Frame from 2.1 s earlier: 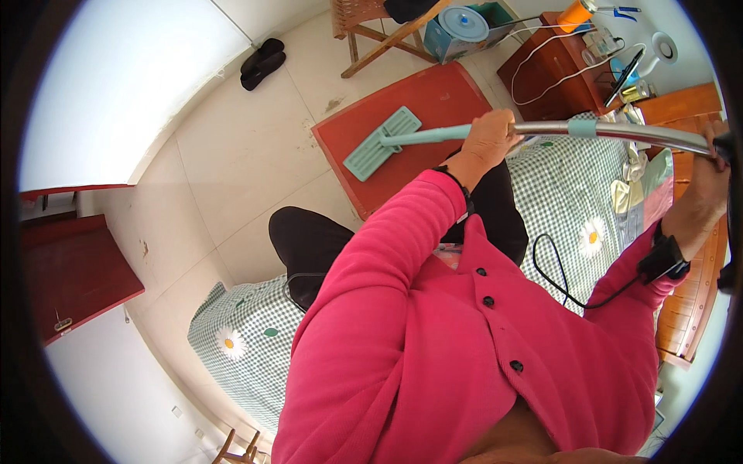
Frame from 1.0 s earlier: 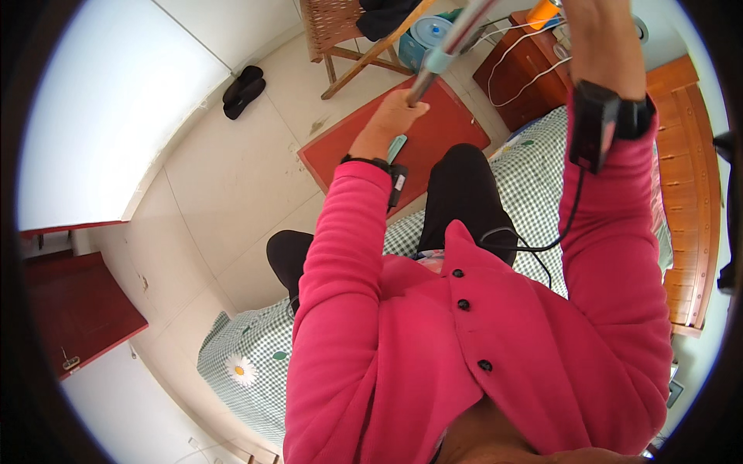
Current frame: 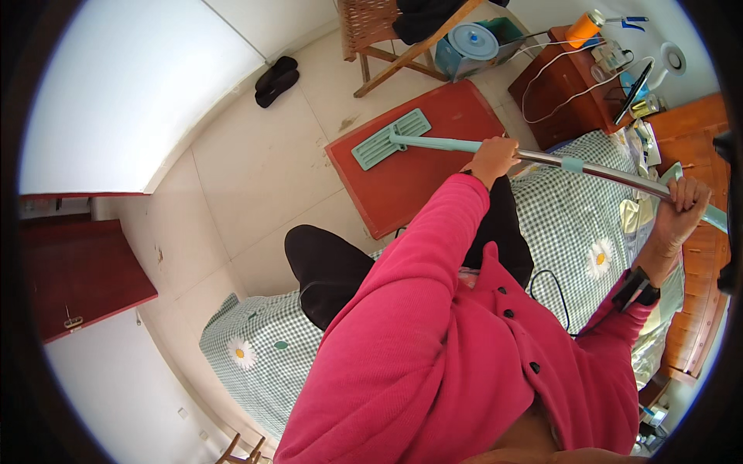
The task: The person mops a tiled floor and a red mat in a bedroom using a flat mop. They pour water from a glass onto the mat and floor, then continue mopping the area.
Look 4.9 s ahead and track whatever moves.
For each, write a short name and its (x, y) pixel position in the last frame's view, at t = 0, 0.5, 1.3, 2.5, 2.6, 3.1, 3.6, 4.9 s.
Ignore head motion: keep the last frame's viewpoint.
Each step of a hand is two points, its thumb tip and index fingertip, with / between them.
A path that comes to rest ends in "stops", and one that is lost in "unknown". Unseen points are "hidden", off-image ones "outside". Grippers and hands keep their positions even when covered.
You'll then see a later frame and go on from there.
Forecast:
teal flat mop with metal pole: (546, 159) (432, 158) (537, 165) (402, 157) (410, 157) (467, 165) (482, 192) (416, 186)
left hand: (519, 160)/(512, 153) (406, 167)/(402, 164) (508, 162)/(501, 155) (369, 166)/(367, 167) (380, 165)/(377, 166) (430, 161)/(426, 158) (451, 188)/(445, 183) (395, 177)/(393, 176)
right hand: (706, 187)/(695, 208) (593, 108)/(589, 133) (709, 210)/(696, 224) (560, 113)/(560, 133) (578, 117)/(568, 128) (552, 250)/(559, 219) (574, 223)/(584, 207) (518, 230)/(533, 222)

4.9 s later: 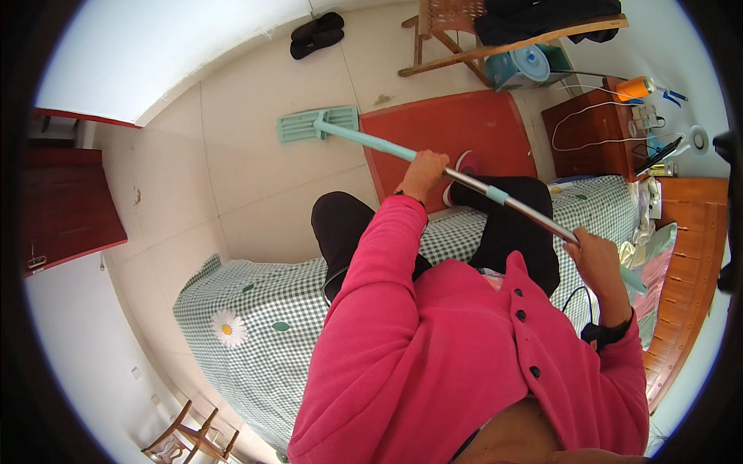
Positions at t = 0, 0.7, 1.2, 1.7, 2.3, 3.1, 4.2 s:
teal flat mop with metal pole: (474, 183) (485, 175) (459, 187) (440, 174) (471, 201) (405, 180) (519, 129)
left hand: (441, 168)/(440, 167) (452, 160)/(447, 158) (434, 168)/(429, 167) (414, 174)/(408, 170) (447, 164)/(432, 167) (391, 166)/(380, 165) (497, 117)/(489, 115)
right hand: (568, 247)/(581, 244) (604, 240)/(612, 235) (589, 259)/(596, 233) (625, 375)/(657, 247) (648, 353)/(646, 335) (579, 294)/(573, 275) (645, 223)/(639, 218)

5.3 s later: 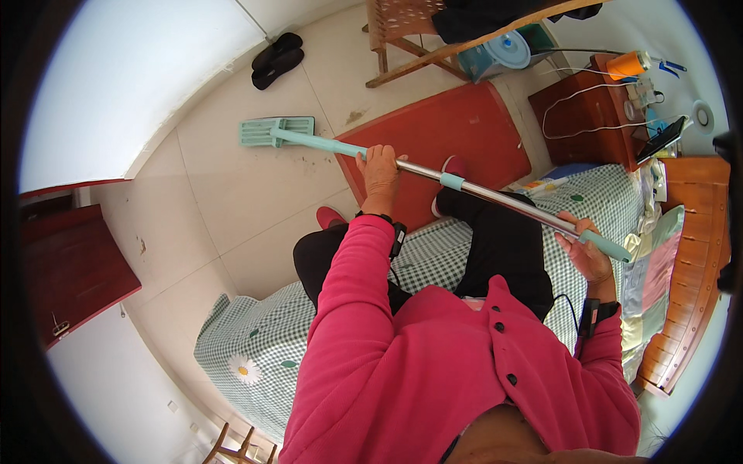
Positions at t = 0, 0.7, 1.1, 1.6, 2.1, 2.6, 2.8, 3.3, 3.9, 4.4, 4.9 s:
teal flat mop with metal pole: (426, 172) (472, 139) (518, 139) (576, 169) (524, 144) (509, 155) (492, 160) (374, 199) (516, 152) (465, 150) (427, 163)
left hand: (404, 156)/(391, 155) (444, 118)/(427, 119) (481, 124)/(474, 112) (535, 150)/(528, 145) (506, 125)/(488, 128) (492, 131)/(475, 134) (475, 138)/(461, 138) (358, 185)/(345, 190) (481, 135)/(474, 134) (429, 147)/(424, 143) (394, 161)/(383, 164)
right hand: (590, 240)/(579, 231) (650, 201)/(631, 198) (707, 217)/(690, 232) (724, 275)/(713, 288) (701, 239)/(687, 246) (685, 260)/(671, 267) (679, 259)/(663, 267) (518, 194)/(524, 208) (664, 217)/(657, 232) (610, 158)/(611, 175) (583, 150)/(582, 167)

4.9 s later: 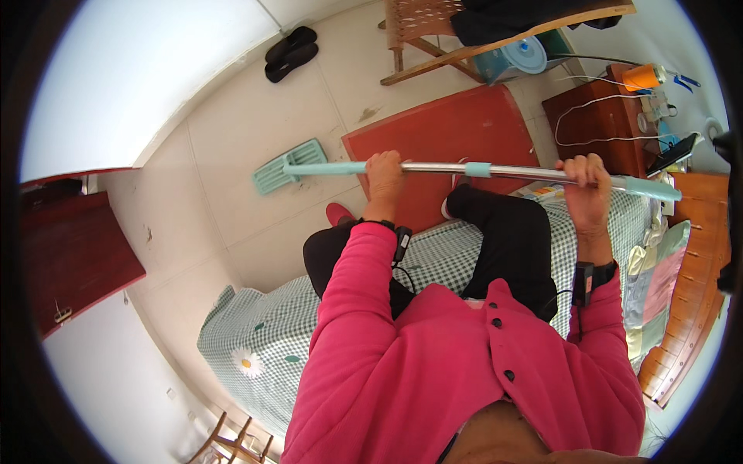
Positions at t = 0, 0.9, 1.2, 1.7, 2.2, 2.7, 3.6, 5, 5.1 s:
teal flat mop with metal pole: (441, 167) (505, 216) (485, 182) (417, 153) (474, 206) (452, 224) (451, 215) (466, 210) (471, 209)
left hand: (407, 162)/(396, 165) (474, 208)/(465, 206) (451, 177)/(446, 177) (389, 144)/(379, 148) (430, 183)/(424, 185) (415, 215)/(413, 211) (406, 184)/(403, 166) (440, 190)/(439, 182) (447, 187)/(447, 179)
right hand: (597, 165)/(595, 181) (665, 220)/(658, 237) (658, 177)/(655, 198) (598, 150)/(597, 165) (648, 251)/(637, 262) (539, 332)/(522, 317) (535, 310)/(539, 300) (523, 301)/(526, 294) (526, 300)/(528, 295)

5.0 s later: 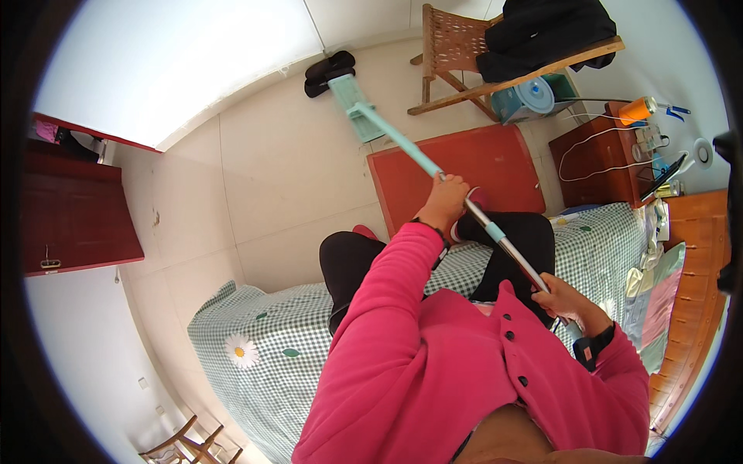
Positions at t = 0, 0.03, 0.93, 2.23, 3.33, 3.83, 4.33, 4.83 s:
teal flat mop with metal pole: (479, 216) (484, 216) (369, 224) (436, 247) (385, 218) (300, 211) (291, 228) (295, 220)
left hand: (456, 202)/(455, 195) (463, 200)/(463, 193) (361, 226)/(355, 215) (424, 241)/(420, 232) (400, 210)/(393, 206) (261, 212)/(265, 217) (251, 239)/(255, 243) (253, 231)/(257, 236)
right hand: (531, 295)/(533, 291) (533, 295)/(535, 292) (450, 278)/(455, 272) (515, 319)/(502, 303) (580, 374)/(588, 350) (630, 447)/(632, 448) unknown

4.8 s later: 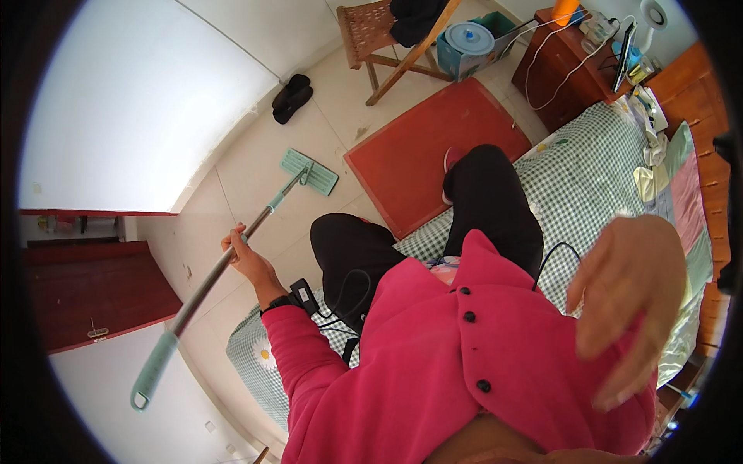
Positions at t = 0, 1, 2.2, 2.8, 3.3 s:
teal flat mop with metal pole: (262, 216) (242, 193) (249, 181) (252, 189) (253, 189)
left hand: (232, 232)/(236, 236) (205, 197)/(210, 204) (190, 177)/(202, 183) stops
right hand: (620, 379)/(595, 395) (455, 164)/(451, 159) (374, 141)/(376, 132) (373, 143)/(374, 134) (370, 150)/(370, 141)

